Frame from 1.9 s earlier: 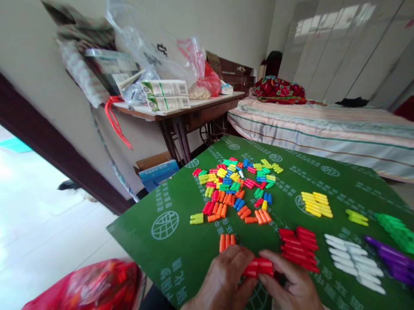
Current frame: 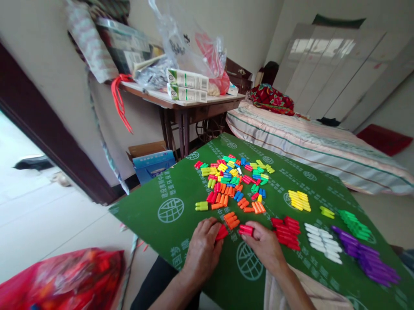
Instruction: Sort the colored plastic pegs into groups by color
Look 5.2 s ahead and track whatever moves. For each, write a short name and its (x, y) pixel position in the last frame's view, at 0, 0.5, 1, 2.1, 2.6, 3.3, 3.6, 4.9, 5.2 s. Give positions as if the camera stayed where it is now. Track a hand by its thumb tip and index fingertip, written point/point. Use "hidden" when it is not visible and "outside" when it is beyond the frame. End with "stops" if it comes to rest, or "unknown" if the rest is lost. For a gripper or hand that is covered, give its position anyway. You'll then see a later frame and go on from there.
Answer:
left hand: (218, 237)/(223, 227) (214, 236)/(214, 226) (213, 233)/(217, 221) (214, 232)/(217, 225) (213, 235)/(217, 227) (217, 224)/(215, 220) (205, 200)/(202, 196) (201, 173)/(202, 175) (201, 173)/(202, 176)
right hand: (243, 234)/(242, 228) (242, 230)/(244, 222) (242, 229)/(245, 219) (243, 229)/(244, 221) (242, 230)/(243, 223) (243, 231)/(243, 222) (242, 230)/(243, 220) (253, 179)/(251, 178) (252, 180)/(252, 180)

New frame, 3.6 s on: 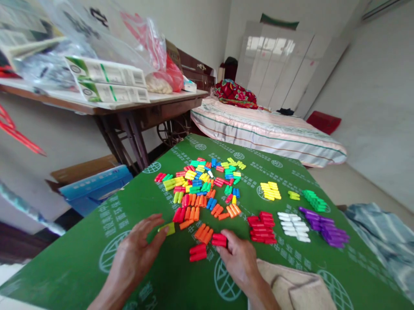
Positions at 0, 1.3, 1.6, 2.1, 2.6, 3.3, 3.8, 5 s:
red double peg: hidden (218, 184) (218, 184) (216, 187) (184, 207) (260, 215) (256, 223) hidden
red peg cluster: hidden hidden hidden hidden (173, 220) (170, 206) stops
left hand: (168, 229)/(166, 223) (163, 192)/(166, 193) (163, 193)/(166, 194) (163, 192)/(165, 195) (179, 205)/(181, 204) (175, 196)/(175, 198) stops
right hand: (221, 246)/(220, 234) (226, 184)/(224, 183) (225, 185)/(226, 184) (222, 189)/(222, 189) (186, 210)/(186, 213) (259, 216)/(254, 216) (260, 216)/(255, 214) (198, 183)/(196, 184)

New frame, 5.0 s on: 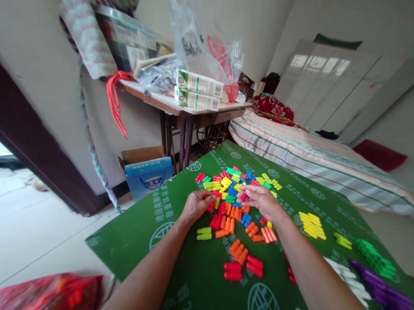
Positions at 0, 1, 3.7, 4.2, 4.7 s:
red double peg: (255, 266) (255, 266) (260, 257) (258, 260) (257, 262)
red double peg: (243, 196) (305, 253) (314, 253) stops
red peg cluster: (211, 204) (214, 203) (243, 204) (265, 269) (253, 277)
left hand: (216, 197)/(214, 201) (219, 196)/(216, 197) (252, 203)/(239, 197) (260, 269)/(266, 269) (240, 280)/(248, 273)
right hand: (244, 191)/(239, 191) (308, 257)/(305, 262) (273, 267)/(268, 269) (266, 278)/(265, 257) (262, 284)/(256, 269)

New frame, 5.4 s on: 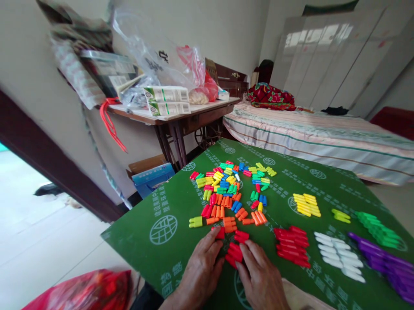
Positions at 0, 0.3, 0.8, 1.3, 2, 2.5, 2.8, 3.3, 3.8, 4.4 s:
red double peg: (221, 233) (220, 227) (222, 220) (223, 215) hidden hidden hidden hidden hidden hidden
red double peg: (241, 236) (241, 232) (241, 224) stops
orange triple peg: (230, 225) (229, 222) (230, 217) (231, 213) (232, 208) (236, 206) (237, 204) (237, 204) (237, 204) hidden
red peg cluster: (234, 254) (234, 250) (233, 245) stops
left hand: (219, 258)/(225, 246) (217, 252)/(225, 241) (219, 244)/(226, 236) (221, 239)/(228, 226) (228, 230)/(231, 216) (231, 227)/(232, 210) (230, 225)/(232, 213) (230, 220)/(234, 213) unknown
right hand: (241, 261)/(239, 246) (241, 257)/(239, 242) (241, 250)/(239, 237) (241, 248)/(239, 236) (240, 249)/(239, 237) (240, 249)/(239, 236) (241, 246)/(238, 234) (241, 245)/(239, 233) (241, 247)/(238, 234) (252, 240)/(247, 230)

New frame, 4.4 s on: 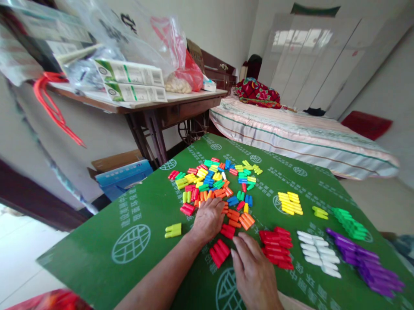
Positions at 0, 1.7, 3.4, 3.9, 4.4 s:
orange peg cluster: (246, 220) (327, 191) (295, 170) (314, 186) (312, 185)
right hand: (238, 250)/(233, 238) (319, 178)/(328, 185) (295, 176)/(288, 164) (317, 189)/(308, 178) (310, 189)/(305, 182)

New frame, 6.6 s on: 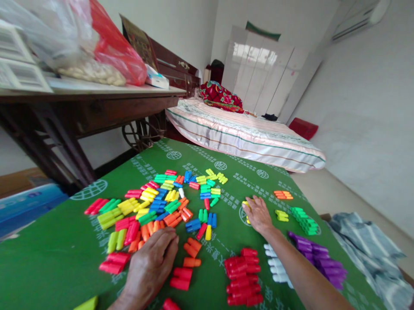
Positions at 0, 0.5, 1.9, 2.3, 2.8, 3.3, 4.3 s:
lime green pegs: (222, 178) (222, 178) (222, 180) (231, 183) (261, 201) (265, 207) (270, 210)
right hand: (244, 204)/(246, 199) (235, 203)/(239, 198) (227, 186)/(218, 179) (230, 187)/(231, 183) (262, 205)/(260, 199) (265, 213)/(264, 208) (275, 223)/(264, 207)

